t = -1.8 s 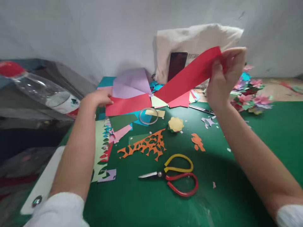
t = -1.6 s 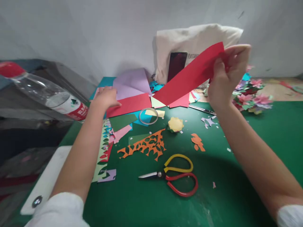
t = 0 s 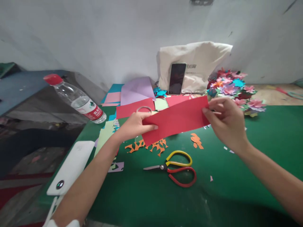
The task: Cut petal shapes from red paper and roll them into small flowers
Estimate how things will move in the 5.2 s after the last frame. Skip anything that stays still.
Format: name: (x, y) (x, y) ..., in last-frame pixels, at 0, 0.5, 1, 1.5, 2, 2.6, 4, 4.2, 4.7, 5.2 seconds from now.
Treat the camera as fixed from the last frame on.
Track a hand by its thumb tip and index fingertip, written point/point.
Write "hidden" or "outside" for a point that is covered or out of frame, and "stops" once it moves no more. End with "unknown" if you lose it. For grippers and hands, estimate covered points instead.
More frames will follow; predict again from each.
red paper sheet: (175, 120) (157, 114) (154, 109) (168, 118) (169, 132) (163, 144) (150, 144) (152, 141) (157, 145) (157, 146)
red and yellow scissors: (169, 168) (169, 168) (176, 174) (200, 154) (203, 157) (196, 155) (194, 161) (188, 169) (188, 173) (189, 174)
left hand: (159, 127)/(160, 123) (147, 126)/(147, 119) (150, 126)/(148, 117) (164, 138)/(160, 140) (179, 161)/(180, 165) (176, 156)/(171, 171) (166, 148)/(167, 163) (168, 144)/(171, 159) (174, 153)/(174, 170) (170, 156)/(171, 170)
right hand: (203, 110)/(210, 109) (184, 160)/(184, 156) (189, 174)/(181, 172) (180, 156)/(181, 157) (181, 155)/(189, 157) (178, 157)/(185, 158) (189, 170)/(184, 169) (185, 182)/(184, 179) (188, 190)/(175, 180) (187, 185)/(181, 187)

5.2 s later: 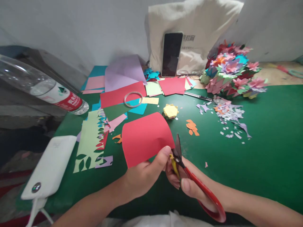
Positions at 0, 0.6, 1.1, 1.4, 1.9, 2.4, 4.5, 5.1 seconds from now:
red paper sheet: (147, 137) (147, 138) (146, 139) (146, 139) (144, 138) (143, 136) (152, 122) (151, 123)
left hand: (163, 148)/(164, 163) (164, 149)/(169, 167) (163, 151)/(167, 159) (160, 152)/(162, 162) (160, 151)/(157, 163) (158, 152)/(155, 163) (155, 143)/(154, 160) (158, 144)/(155, 164)
right hand: (182, 185)/(175, 182) (182, 184)/(174, 180) (177, 189)/(182, 185) (178, 187)/(178, 181) (179, 185)/(179, 179) (178, 185)/(184, 178) (177, 188)/(185, 177) (176, 190)/(177, 182)

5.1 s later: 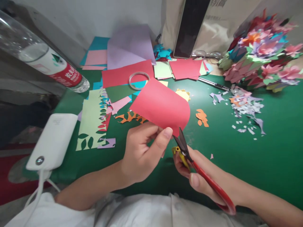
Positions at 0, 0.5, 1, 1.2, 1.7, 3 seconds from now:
red paper sheet: (162, 106) (165, 108) (151, 101) (144, 93) (161, 174) (186, 146)
red and yellow scissors: (190, 161) (193, 159) (197, 159) (198, 159) (297, 136) (226, 137)
left hand: (169, 130)/(164, 151) (171, 132)/(164, 153) (158, 120)/(159, 137) (145, 114)/(146, 129) (157, 179)/(127, 190) (168, 124)/(168, 128)
right hand: (186, 180)/(184, 170) (194, 178)/(188, 171) unknown

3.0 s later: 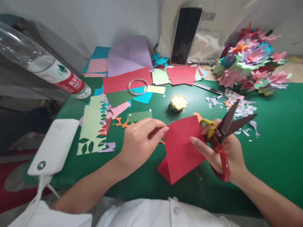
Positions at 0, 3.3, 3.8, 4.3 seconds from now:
red paper sheet: (182, 148) (173, 139) (189, 154) (183, 144)
red and yellow scissors: (219, 139) (222, 125) hidden hidden
left hand: (165, 128)/(165, 132) (156, 109)/(151, 112) (160, 124)/(157, 123) (159, 122)/(156, 123)
right hand: (190, 135)/(206, 138) (215, 141)/(200, 137) unknown

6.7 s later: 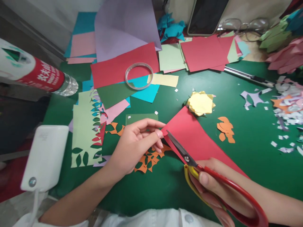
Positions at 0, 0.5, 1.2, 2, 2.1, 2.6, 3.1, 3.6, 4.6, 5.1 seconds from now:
red paper sheet: (201, 149) (196, 153) (195, 154) (196, 159) (196, 160) (197, 158) (197, 161) (197, 160) (194, 163) (194, 160)
red and yellow scissors: (195, 167) (198, 173) (201, 175) (201, 175) (201, 175) (203, 175) (204, 177) (205, 177) (201, 183) (199, 177)
small red paper petal: hidden hidden hidden hidden hidden hidden hidden hidden (162, 154) (155, 150)
left hand: (166, 132)/(168, 129) (164, 136)/(170, 134) (170, 141)/(172, 133) (170, 146)/(175, 141) (170, 148)/(174, 143) (174, 145)/(161, 141) (172, 145)/(168, 156) (166, 143)/(165, 156) (163, 153)/(155, 167) (157, 147)/(145, 158)
right hand: (194, 175)/(206, 194) (199, 183)/(205, 199) (198, 187)/(198, 198) (196, 200)/(211, 202) (194, 198)/(211, 202) (198, 197)/(208, 200) (199, 199)/(212, 197) (200, 203)/(217, 203) (196, 204)/(214, 209) (196, 199)/(213, 201)

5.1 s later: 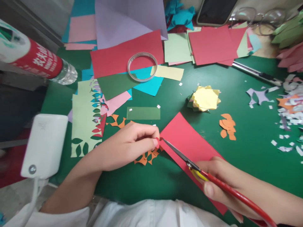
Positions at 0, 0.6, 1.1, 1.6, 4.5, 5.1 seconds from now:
red paper sheet: (194, 154) (204, 161) (205, 161) (212, 170) (177, 126) (172, 123)
red and yellow scissors: (199, 171) (221, 203) (222, 201) outside hidden (237, 176)
small red paper petal: (157, 143) (204, 135) (216, 129) (216, 129) hidden hidden
left hand: (158, 140)/(146, 150) (204, 136)/(198, 141) (205, 130)/(199, 131) (181, 142)/(181, 144) (192, 146)/(192, 172) (184, 146)/(188, 173)
right hand: (195, 191)/(210, 193) outside/(237, 203) outside/(239, 207) unknown

